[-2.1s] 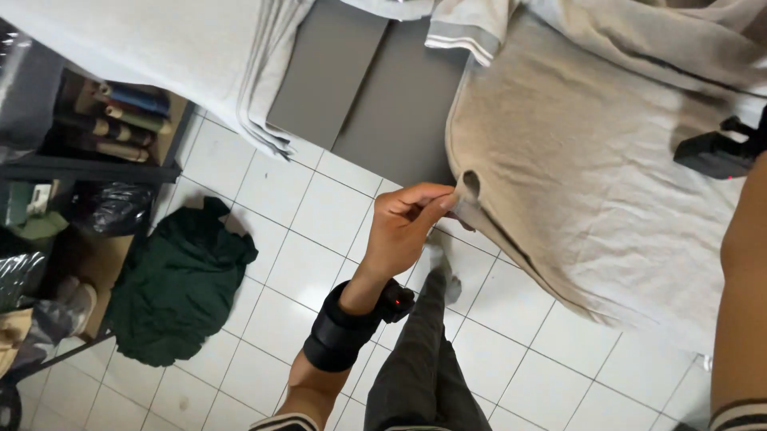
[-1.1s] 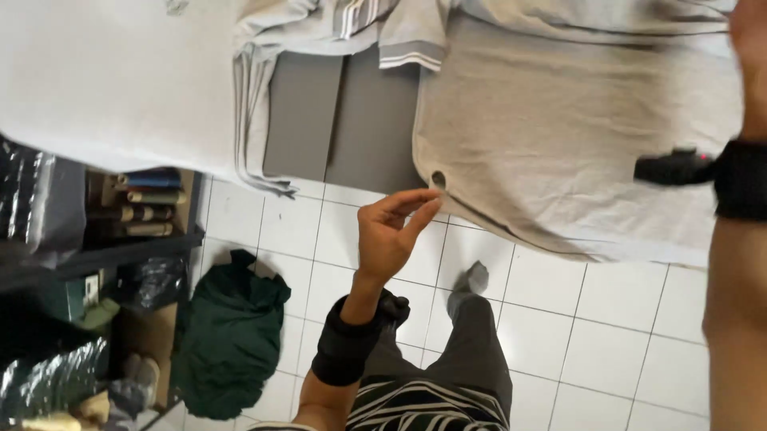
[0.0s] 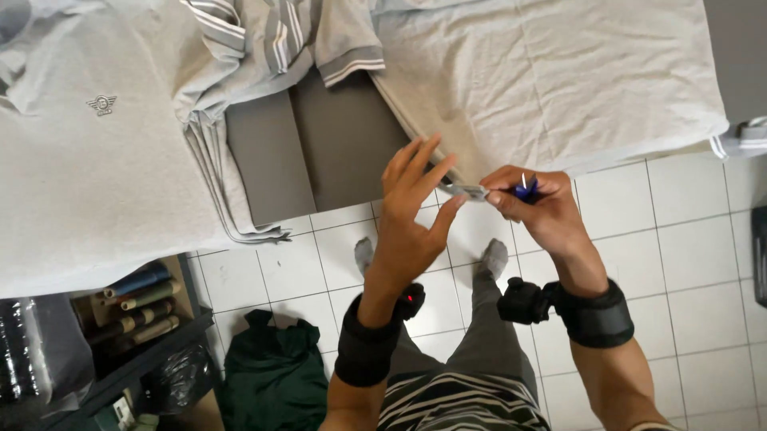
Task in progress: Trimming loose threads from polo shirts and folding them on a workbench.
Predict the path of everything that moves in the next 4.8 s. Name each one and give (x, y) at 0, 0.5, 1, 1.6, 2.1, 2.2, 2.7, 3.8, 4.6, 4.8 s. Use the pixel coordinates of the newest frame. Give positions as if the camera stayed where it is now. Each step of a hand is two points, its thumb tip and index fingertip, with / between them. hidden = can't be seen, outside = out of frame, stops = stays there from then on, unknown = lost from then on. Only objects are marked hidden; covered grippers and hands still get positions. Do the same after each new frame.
light grey polo shirt: (533, 72) (542, 74) (530, 63) (527, 85) (528, 88) (529, 87) (535, 83) (532, 85) (524, 92) (529, 95)
blue thread snips: (525, 190) (513, 153) (481, 184) (474, 182) (498, 168) (496, 167) (506, 184) (565, 149) (485, 224) (483, 220)
left hand: (458, 192)/(450, 156) (461, 169)/(457, 163) (441, 171)/(441, 164) (450, 176)/(449, 169) (450, 174)/(451, 165) (449, 173)/(449, 163) (454, 178)/(458, 171) (448, 199)/(442, 179) (446, 193)/(452, 176) (447, 190)/(451, 175)
right hand: (490, 197)/(489, 194) (493, 165)/(491, 128) (466, 191)/(472, 154) (466, 189)/(463, 165) (484, 178)/(484, 159) (485, 180)/(487, 154) (472, 174)/(477, 177) (551, 136)/(528, 166) (464, 222)/(479, 204) (461, 220)/(477, 199)

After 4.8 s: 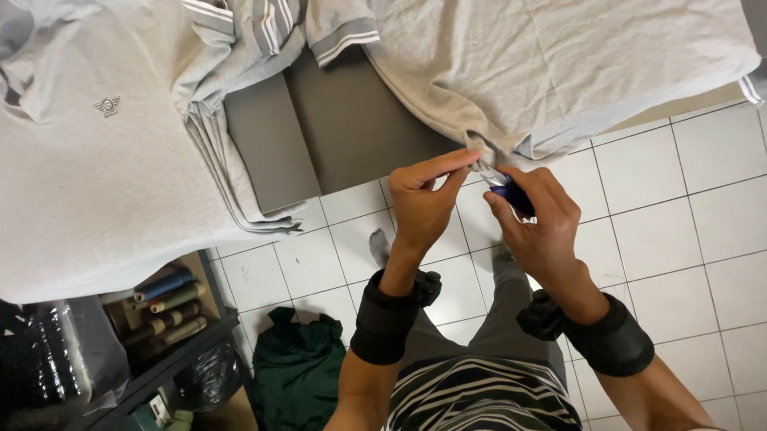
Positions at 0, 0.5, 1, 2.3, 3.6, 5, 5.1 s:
light grey polo shirt: (551, 54) (554, 53) (549, 56) (551, 57) (567, 3) (557, 12) (556, 10)
blue thread snips: (509, 190) (505, 192) (506, 189) (507, 180) (529, 174) (510, 163) (521, 159)
left hand: (469, 164)/(473, 148) (470, 168)/(473, 151) (469, 169)/(463, 136) (476, 162)/(463, 130) (483, 162)/(483, 147) (476, 154)/(472, 156) (477, 155)/(472, 156)
right hand: (485, 193)/(501, 169) (483, 196)/(501, 174) (485, 192)/(504, 170) (491, 181)/(513, 160) (501, 164)/(508, 149) (492, 162)/(499, 144) (502, 158)/(512, 139)

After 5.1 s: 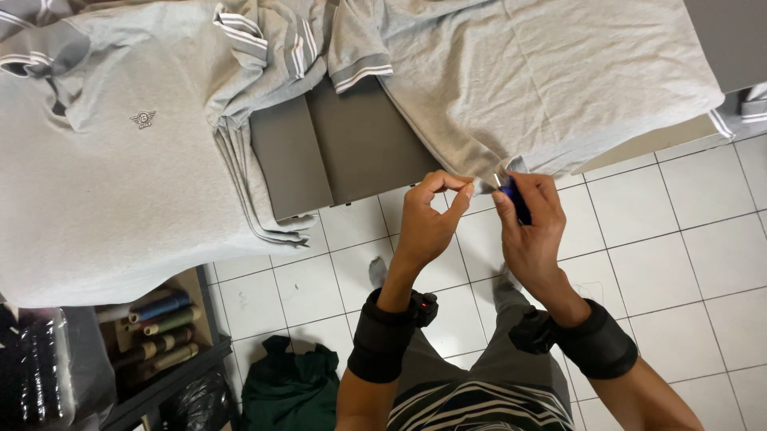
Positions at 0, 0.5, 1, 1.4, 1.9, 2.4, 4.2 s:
light grey polo shirt: (536, 72) (532, 85) (535, 88) (523, 42) (541, 8) (536, 30) outside
blue thread snips: (511, 195) (505, 217) (535, 231) (637, 207) (733, 36) outside hidden
left hand: (471, 191)/(467, 193) (469, 204)/(465, 204) (406, 214)/(408, 218) (433, 216)/(431, 222) (474, 195)/(468, 190) (432, 36)/(425, 32) outside
right hand: (494, 194)/(502, 177) (477, 209)/(483, 190) (523, 221)/(521, 231) (626, 213)/(630, 213) (720, 46)/(732, 32) outside outside

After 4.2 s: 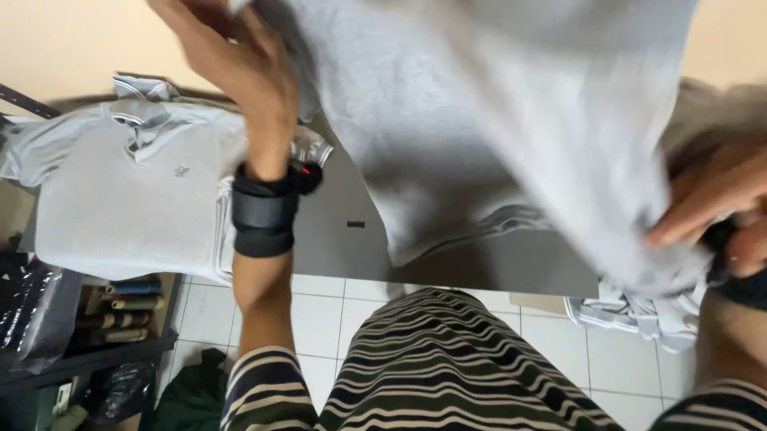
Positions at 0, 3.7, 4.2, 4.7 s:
light grey polo shirt: (491, 120) (447, 217) (440, 258) (405, 389)
left hand: (237, 4)/outside (260, 190)/(256, 194) (240, 236)/(228, 238) (213, 321)/(218, 318)

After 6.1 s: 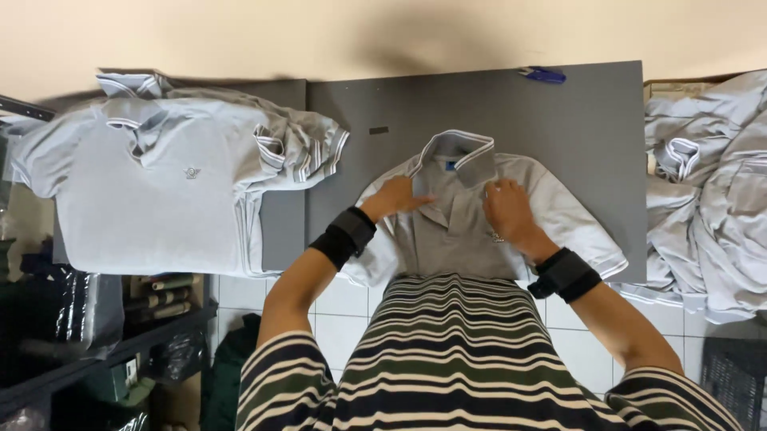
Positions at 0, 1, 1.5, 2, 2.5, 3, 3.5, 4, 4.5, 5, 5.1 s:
light grey polo shirt: (473, 227) (462, 240) (472, 240) (471, 242) (470, 244) (470, 241) (468, 245) (471, 237) (470, 240) (459, 232) (459, 231)
left hand: (432, 204)/(404, 201) (417, 131)/(413, 147) (443, 139)/(429, 146) (428, 185)/(410, 176) (463, 203)/(422, 208) (441, 204)/(448, 161) (442, 166)/(441, 151) (439, 187)/(447, 169) (455, 163)/(450, 161) (392, 197)/(375, 163) (387, 189)/(379, 183)
right hand: (484, 206)/(488, 193) (477, 180)/(479, 171) (478, 182)/(478, 177) (478, 170)/(480, 167) (472, 165)/(475, 164) (478, 162)/(482, 163) (477, 169)/(480, 169) (476, 165)/(477, 165) (472, 172)/(472, 171) (506, 191)/(516, 158) (505, 184)/(512, 167)

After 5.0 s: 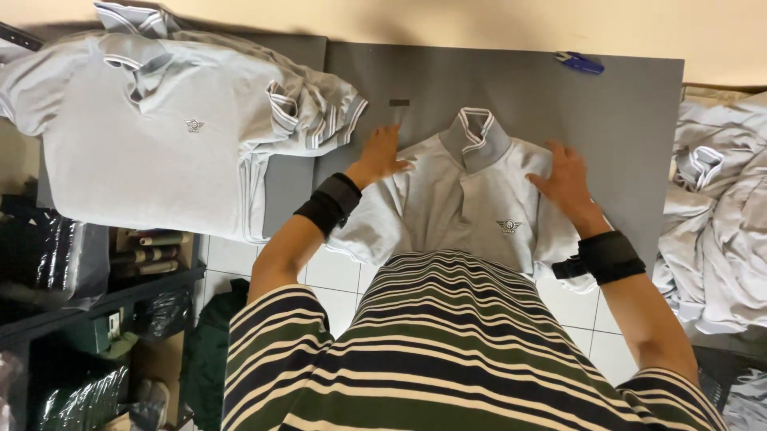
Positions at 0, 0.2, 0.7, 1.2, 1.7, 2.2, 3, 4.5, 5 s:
light grey polo shirt: (473, 210) (473, 208) (437, 233) (322, 306) (129, 324) (127, 223) (127, 212) stops
left hand: (410, 164)/(398, 126) (406, 156)/(398, 148) (305, 208)/(303, 201) (149, 274)/(140, 273) (12, 275)/outside (51, 154)/(35, 144) (166, 68)/(162, 64) (445, 200)/(433, 199) (499, 226)/(499, 228)
right hand: (530, 173)/(548, 140) (530, 167)/(541, 150) (553, 232)/(561, 225) (483, 293)/(492, 294) (253, 342)/(257, 331) (207, 160)/(228, 165) (65, 140)/(51, 106) (283, 249)/(254, 220) (378, 298)/(353, 260)

